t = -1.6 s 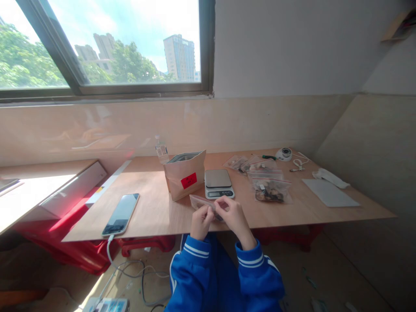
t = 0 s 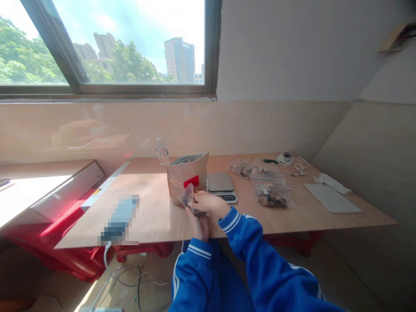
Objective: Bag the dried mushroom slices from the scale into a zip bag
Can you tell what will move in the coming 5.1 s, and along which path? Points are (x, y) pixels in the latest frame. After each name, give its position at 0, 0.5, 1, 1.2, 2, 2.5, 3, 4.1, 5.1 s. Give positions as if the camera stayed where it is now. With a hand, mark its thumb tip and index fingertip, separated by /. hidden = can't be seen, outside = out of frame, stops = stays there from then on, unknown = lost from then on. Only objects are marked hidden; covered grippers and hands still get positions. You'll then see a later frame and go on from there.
clump of dark dried mushroom slices: hidden hidden (193, 196) (198, 191) (198, 178) (191, 156) (193, 147) hidden hidden
left hand: (187, 206)/(195, 195) (187, 205)/(189, 196) (187, 206)/(189, 196) (187, 205)/(190, 196) (188, 205)/(187, 196) stops

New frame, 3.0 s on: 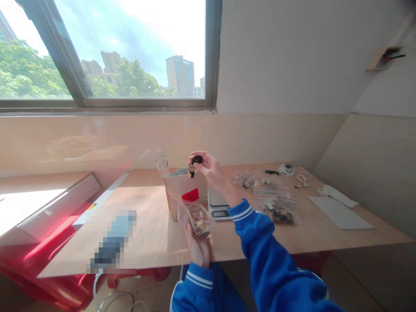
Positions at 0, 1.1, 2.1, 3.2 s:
pinch of dark dried mushroom slices: hidden hidden (199, 223) (190, 168)
right hand: (193, 163)/(193, 155) (203, 186)/(191, 191) (196, 229)/(192, 226) (187, 171)/(184, 171)

